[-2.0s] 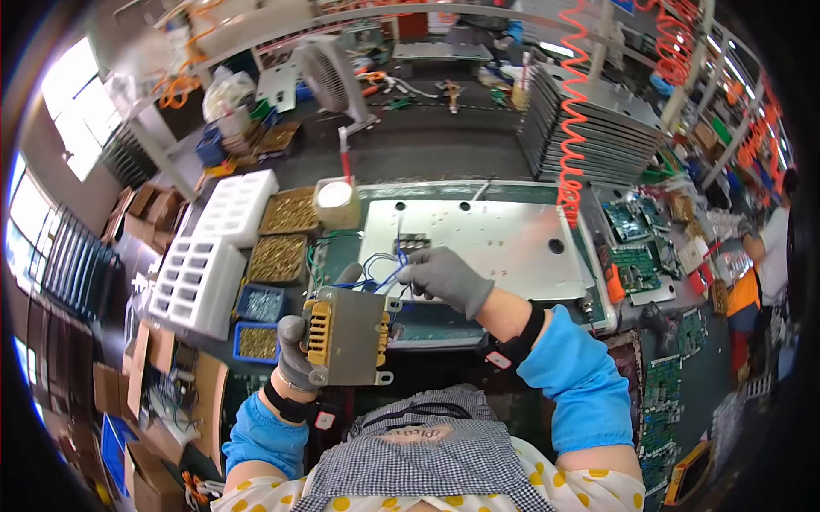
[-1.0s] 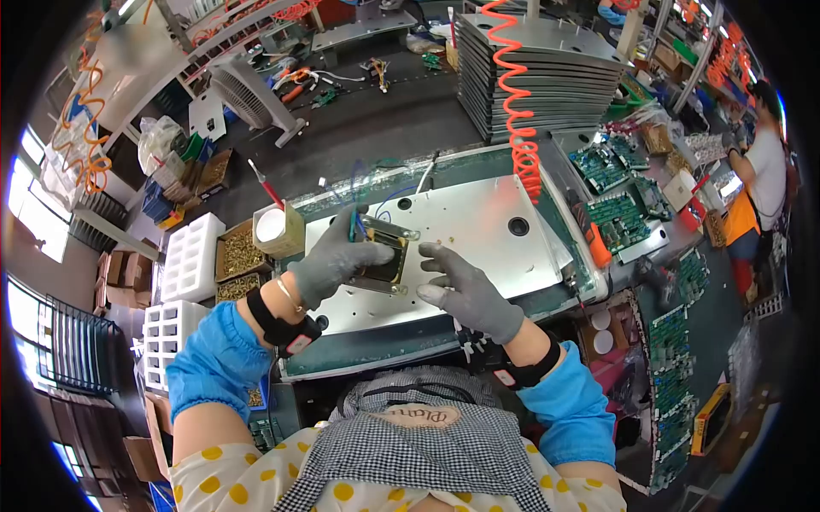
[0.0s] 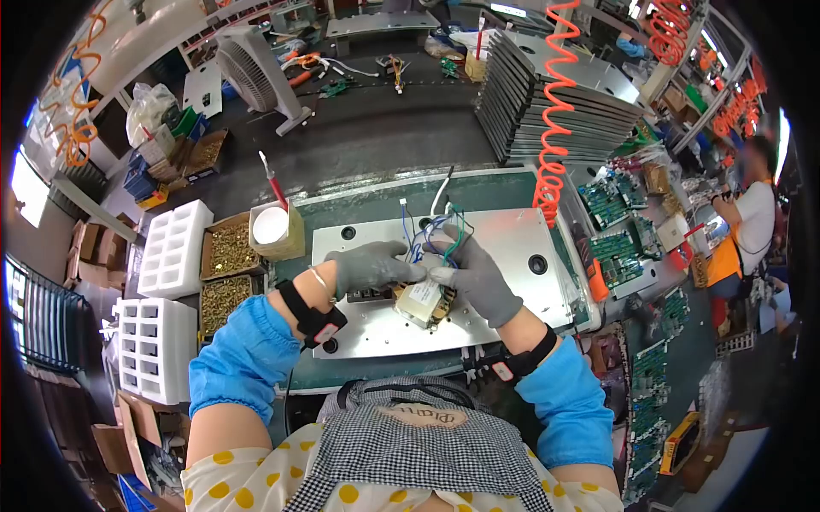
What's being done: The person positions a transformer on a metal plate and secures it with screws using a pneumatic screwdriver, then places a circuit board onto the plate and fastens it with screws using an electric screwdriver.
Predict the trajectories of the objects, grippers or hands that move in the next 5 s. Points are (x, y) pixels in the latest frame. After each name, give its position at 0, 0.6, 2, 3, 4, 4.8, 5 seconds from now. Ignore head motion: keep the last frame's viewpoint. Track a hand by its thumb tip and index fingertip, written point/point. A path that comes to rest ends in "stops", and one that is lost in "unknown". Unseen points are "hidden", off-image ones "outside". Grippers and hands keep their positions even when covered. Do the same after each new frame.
transformer with blue and green wires: (423, 300) (422, 282) (423, 287) (424, 288) (425, 291) (424, 292) (433, 299)
left hand: (426, 278)/(400, 255) (365, 211)/(381, 193) (424, 275)/(410, 272) (423, 285)/(408, 277) (422, 284)/(411, 286) (382, 283)/(371, 260) (348, 293)/(348, 261)
right hand: (434, 270)/(440, 227) (533, 259)/(522, 244) (453, 296)/(442, 279) (455, 270)/(450, 287) (447, 282)/(445, 293) stops

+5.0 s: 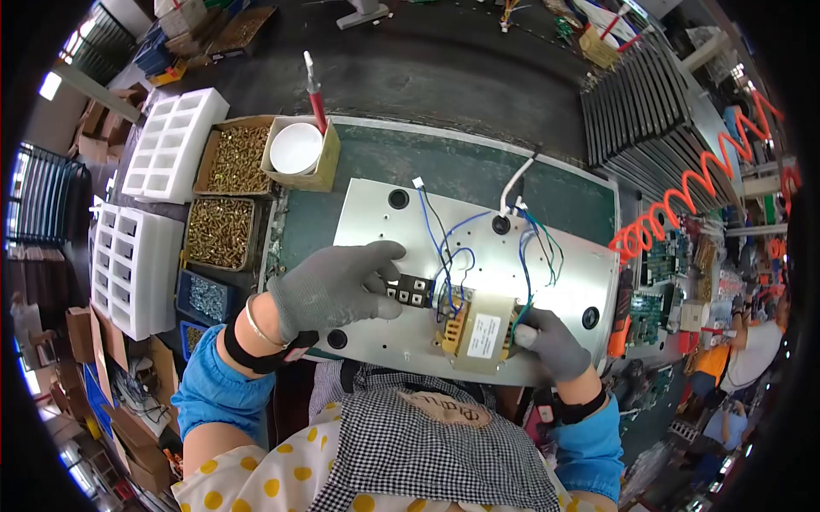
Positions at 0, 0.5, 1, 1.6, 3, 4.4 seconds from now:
silver pneumatic screwdriver: hidden hidden hidden hidden (645, 440) (642, 387)
left hand: (387, 311)/(397, 254) (390, 303)/(408, 248) (413, 299)/(410, 246) (261, 290)/(246, 263) (260, 158)/(262, 153) (254, 164)/(254, 159)
right hand: (513, 334)/(498, 321) (513, 337)/(497, 318) (515, 334)/(500, 325) (610, 340)/(623, 318) (639, 419)/(673, 403) (615, 368)/(648, 348)

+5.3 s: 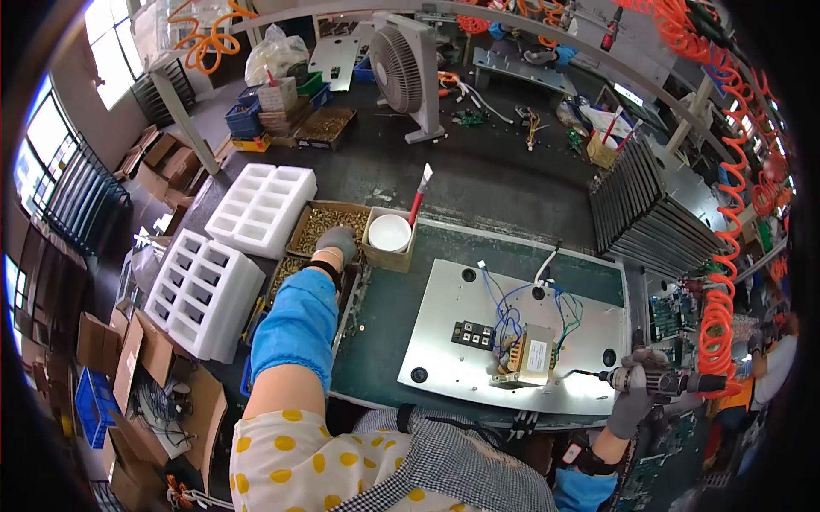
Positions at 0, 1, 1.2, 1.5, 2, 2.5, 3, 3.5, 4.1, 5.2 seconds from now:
silver pneumatic screwdriver: (653, 381) (663, 379) (661, 380) (703, 379) (688, 377) (683, 361) (681, 353) (684, 352) (680, 347) (677, 359)
handful of brass screws: hidden hidden (367, 287) (432, 339) hidden hidden hidden hidden hidden hidden
left hand: (351, 246)/(351, 236) (341, 238)/(349, 238) (360, 265)/(373, 260) (436, 314)/(446, 310) (541, 330)/(549, 348) (550, 331)/(558, 336) (538, 312)/(545, 331) (553, 330)/(548, 332) (585, 353)/(572, 342) (591, 363)/(582, 358)
right hand: (634, 369)/(654, 352) (640, 372)/(656, 352) (639, 374)/(656, 353) (713, 373)/(723, 341) (686, 374)/(705, 336) (685, 352)/(696, 322) (674, 341)/(693, 317) (687, 343)/(698, 314) (698, 336)/(696, 318) (694, 350)/(693, 331)

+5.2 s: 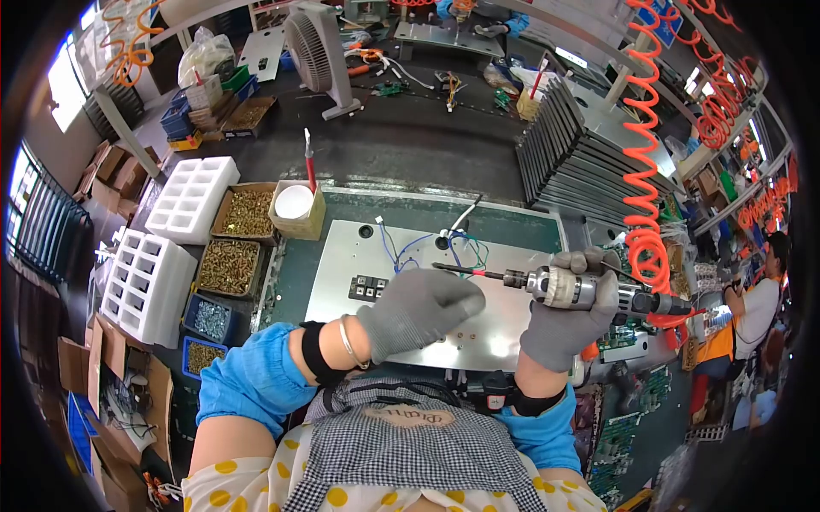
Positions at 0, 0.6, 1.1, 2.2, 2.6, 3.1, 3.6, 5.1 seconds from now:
silver pneumatic screwdriver: (592, 293) (607, 294) (593, 296) (544, 237) (472, 213) (490, 220) (476, 217) (466, 201)
left hand: (473, 302)/(467, 299) (417, 258)/(430, 262) (423, 247)/(427, 282) (422, 312)/(404, 295) (427, 314)/(410, 290) (425, 315)/(405, 292) (425, 314)/(408, 296) (427, 314)/(411, 296)
right hand: (614, 279)/(610, 257) (629, 283)/(629, 259) (598, 284)/(611, 252) (498, 255)/(511, 232) (458, 247)/(473, 213) (468, 247)/(473, 212) (457, 247)/(472, 212) (453, 245)/(459, 214)

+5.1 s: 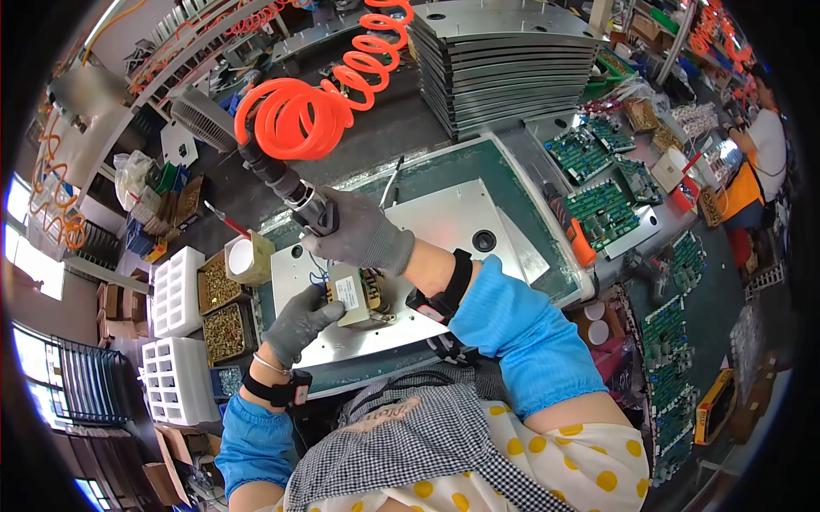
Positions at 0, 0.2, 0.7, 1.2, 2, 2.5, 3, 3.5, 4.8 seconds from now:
silver pneumatic screwdriver: (301, 196) (306, 195) (311, 200) (332, 249) (274, 279) (298, 316) (286, 295) (260, 310) (343, 303)
left hand: (343, 306)/(339, 293) (344, 306)/(338, 295) (342, 307)/(333, 295) (287, 315)/(308, 310) (258, 301)/(283, 303) (279, 324)/(296, 310) (278, 320)/(298, 317) (286, 303)/(309, 311) (286, 292)/(322, 305)
right hand: (308, 241)/(306, 209) (311, 239)/(307, 204) (310, 242)/(303, 198) (315, 257)/(299, 192) (255, 264)/(263, 217) (282, 327)/(274, 291) (271, 318)/(270, 290) (254, 306)/(248, 249) (326, 294)/(332, 237)

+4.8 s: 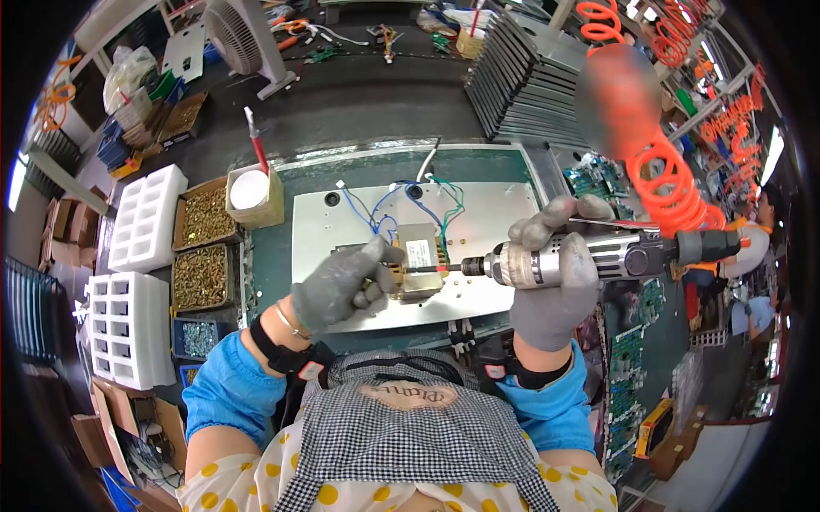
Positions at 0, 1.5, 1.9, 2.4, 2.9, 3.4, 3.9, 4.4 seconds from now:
silver pneumatic screwdriver: (589, 259) (498, 233) (489, 233) (478, 238) (496, 226) (614, 233) (570, 215) (513, 150)
left hand: (378, 240)/(401, 264) (356, 234)/(368, 228) (352, 257)/(360, 239) (409, 243)/(413, 224) (359, 233)/(377, 232) (387, 283)/(392, 269) (403, 295)/(406, 276) (367, 280)/(373, 202)
right hand: (559, 248)/(595, 201) (445, 265)/(452, 230) (438, 261)/(447, 224) (434, 270)/(441, 226) (443, 264)/(449, 230) (549, 255)/(560, 185) (535, 215)/(551, 162) (483, 140)/(490, 101)

